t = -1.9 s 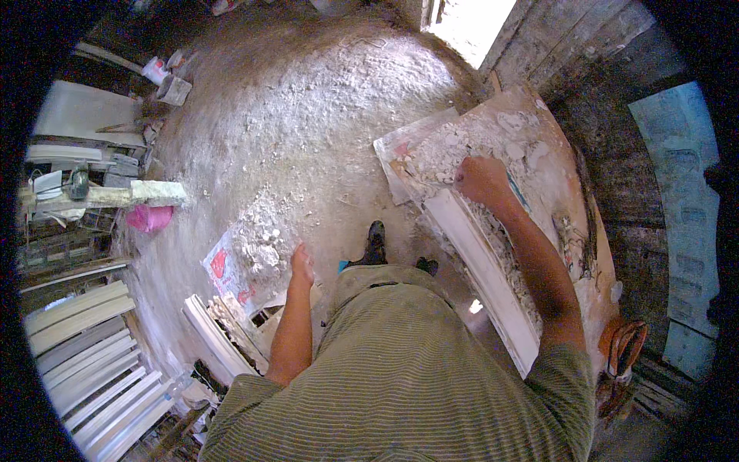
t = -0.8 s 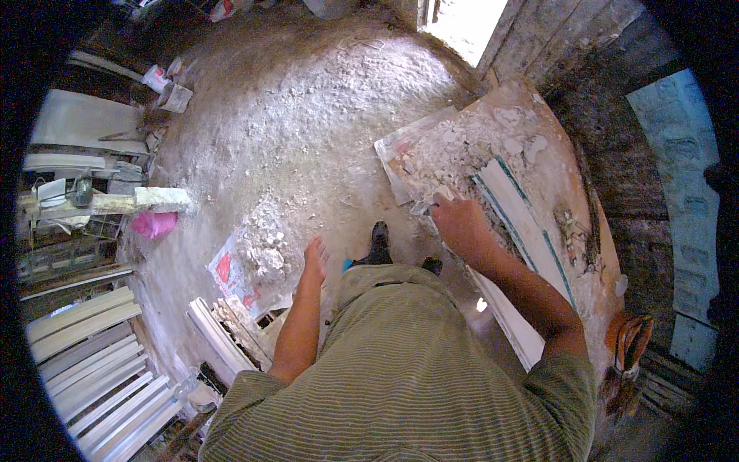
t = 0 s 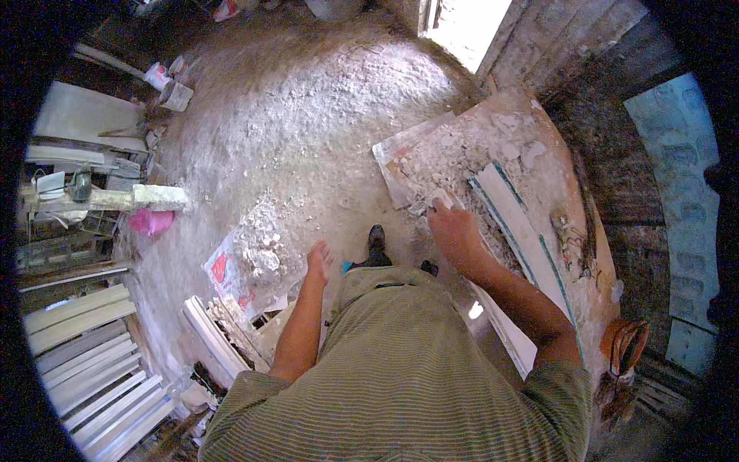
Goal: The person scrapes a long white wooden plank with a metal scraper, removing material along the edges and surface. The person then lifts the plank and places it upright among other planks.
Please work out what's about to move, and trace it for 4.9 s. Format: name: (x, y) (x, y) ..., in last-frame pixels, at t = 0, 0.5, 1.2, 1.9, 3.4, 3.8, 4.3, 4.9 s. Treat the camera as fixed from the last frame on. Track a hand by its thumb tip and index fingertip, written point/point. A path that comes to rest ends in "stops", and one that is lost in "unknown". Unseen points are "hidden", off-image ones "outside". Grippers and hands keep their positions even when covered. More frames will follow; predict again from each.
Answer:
metal scraper: (434, 208) (460, 210) (451, 258) (496, 308) (507, 290) (506, 289) (514, 304) (528, 329)
left hand: (321, 243)/(321, 240) (412, 200)/(407, 197) (397, 127)/(395, 134) (458, 264)/(467, 251) (498, 287)/(501, 283) (497, 286)/(501, 283) (503, 297)/(503, 291) (519, 324)/(523, 321)
right hand: (440, 225)/(441, 219) (464, 226)/(469, 220) (436, 267)/(449, 265) (472, 310)/(482, 312) (459, 344)/(462, 342) (466, 345)/(468, 342) (464, 340)/(465, 337) (472, 351)/(469, 347)

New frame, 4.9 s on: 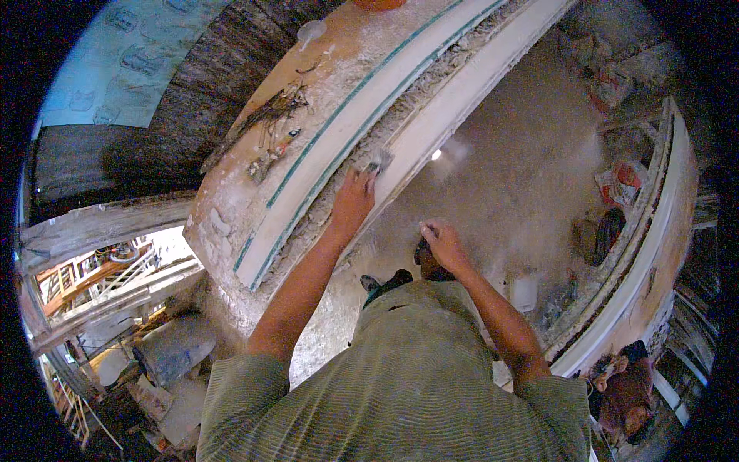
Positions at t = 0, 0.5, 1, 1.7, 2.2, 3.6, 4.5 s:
metal scraper: (378, 164) (411, 126) (336, 207) (325, 282) (350, 250) (422, 148) (464, 112)
left hand: (372, 182)/(369, 175) (407, 142)/(402, 135) (350, 213)/(346, 200) (319, 297)/(318, 287) (340, 268)/(339, 255) (429, 156)/(421, 143) (461, 125)/(453, 117)
right hand: (424, 230)/(425, 227) (460, 224)/(462, 221) (431, 224)/(431, 219) (397, 262)/(402, 256) (405, 253)/(409, 246) (504, 108)/(486, 105) (531, 102)/(517, 102)

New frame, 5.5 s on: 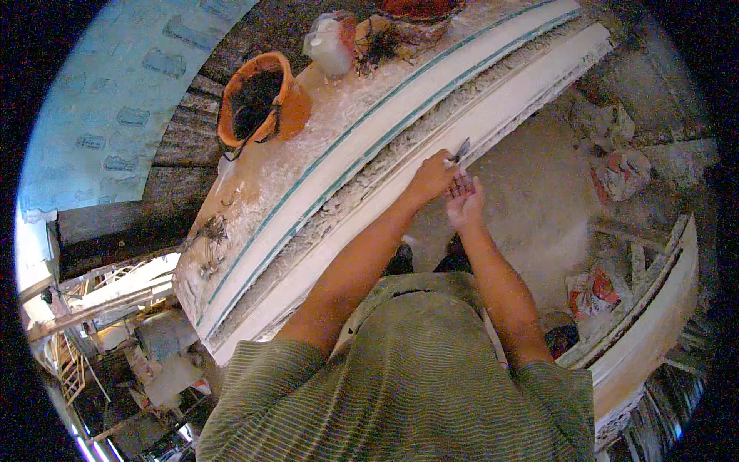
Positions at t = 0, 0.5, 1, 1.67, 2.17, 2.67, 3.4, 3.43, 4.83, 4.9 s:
metal scraper: (458, 154) (426, 193) (386, 224) (519, 112) (507, 112) (436, 185) (494, 136) (498, 133) (542, 92) (550, 85)
left hand: (449, 174)/(441, 162) (415, 215)/(412, 198) (386, 233)/(381, 223) (515, 120)/(507, 112) (507, 121)/(495, 121) (432, 198)/(428, 184) (493, 143)/(487, 135) (495, 144)/(489, 136) (539, 103)/(528, 100) (552, 91)/(539, 83)
right hand: (476, 177)/(461, 170) (506, 186)/(488, 184) (507, 182)/(488, 178) (524, 156)/(506, 153) (559, 136)/(543, 131) (564, 142)/(547, 138) (552, 147)/(535, 143) (555, 146)/(539, 143) (586, 104)/(570, 102) (585, 101)/(569, 99)

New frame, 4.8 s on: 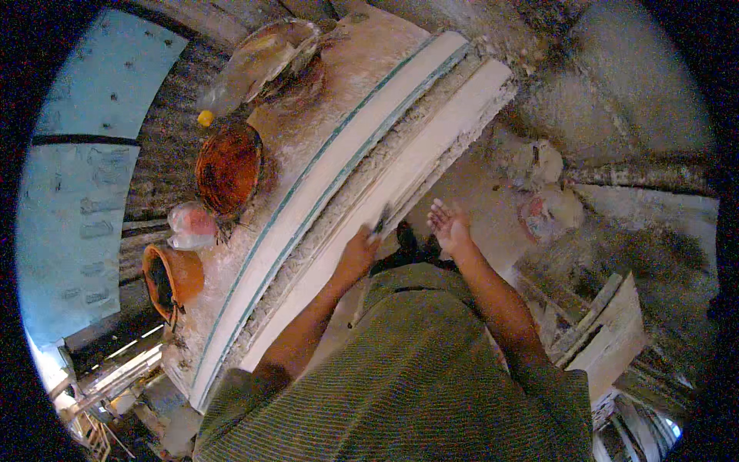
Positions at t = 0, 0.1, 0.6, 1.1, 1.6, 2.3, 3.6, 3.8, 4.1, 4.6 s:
metal scraper: (380, 223) (393, 208) (414, 177) (443, 151) (448, 133) (487, 100) (502, 82) (495, 96) (496, 92) (479, 105)
left hand: (369, 247)/(362, 240) (390, 221)/(380, 208) (411, 194)/(404, 188) (440, 169)/(431, 165) (450, 149)/(440, 148) (490, 129)/(485, 125) (477, 126)/(480, 117) (477, 126)/(480, 117) (475, 125)/(480, 121) (478, 139)/(479, 138)
right hand: (457, 201)/(437, 201) (456, 196)/(436, 196) (467, 168)/(446, 169) (477, 154)/(462, 158) (486, 145)/(471, 148) (500, 114)/(497, 110) (517, 81)/(510, 77) (510, 89)/(503, 84) (510, 89)/(503, 84) (494, 101)/(488, 95)

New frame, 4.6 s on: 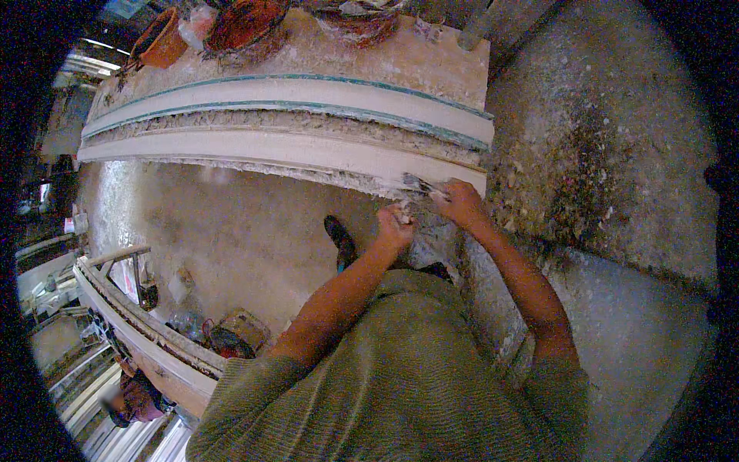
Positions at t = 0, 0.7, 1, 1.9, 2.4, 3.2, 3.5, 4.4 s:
metal scraper: (421, 185) (389, 183) (442, 197) (459, 190) (377, 182) (220, 136) (196, 132) (165, 136)
left hand: (398, 203)/(400, 204) (370, 187)/(382, 183) (368, 192)/(380, 188) (478, 239)/(484, 243) (310, 211)/(321, 201) (193, 235)/(197, 224) (170, 243)/(173, 232) (134, 227)/(141, 219)
right hand: (433, 197)/(440, 189) (415, 194)/(411, 180) (465, 209)/(447, 197) (477, 204)/(477, 191) (391, 187)/(387, 174) (231, 136)/(227, 125) (212, 135)/(211, 125) (170, 137)/(168, 128)

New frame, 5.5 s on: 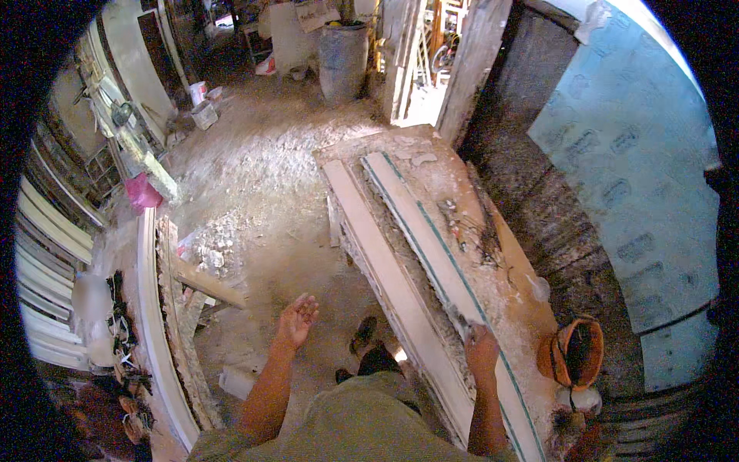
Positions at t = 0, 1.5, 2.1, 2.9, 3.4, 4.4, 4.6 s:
metal scraper: (461, 320) (364, 166) (391, 150) (390, 157) (405, 235) hidden hidden
long white plank with green edging: (457, 291) (457, 291) (457, 291) (457, 291) (457, 291) (468, 323) (482, 321)
left hand: (295, 302)/(304, 295) (325, 177)/(324, 173) (313, 157)/(311, 164) (319, 147)/(318, 152) (370, 160)/(371, 166) (376, 190)/(378, 199) (407, 217)/(409, 229)
right hand: (471, 336)/(476, 326) (369, 159)/(375, 162) (387, 149)/(393, 149) (388, 159)/(399, 156) (404, 227)/(410, 232) (424, 250)/(417, 249) (418, 250)/(410, 245)

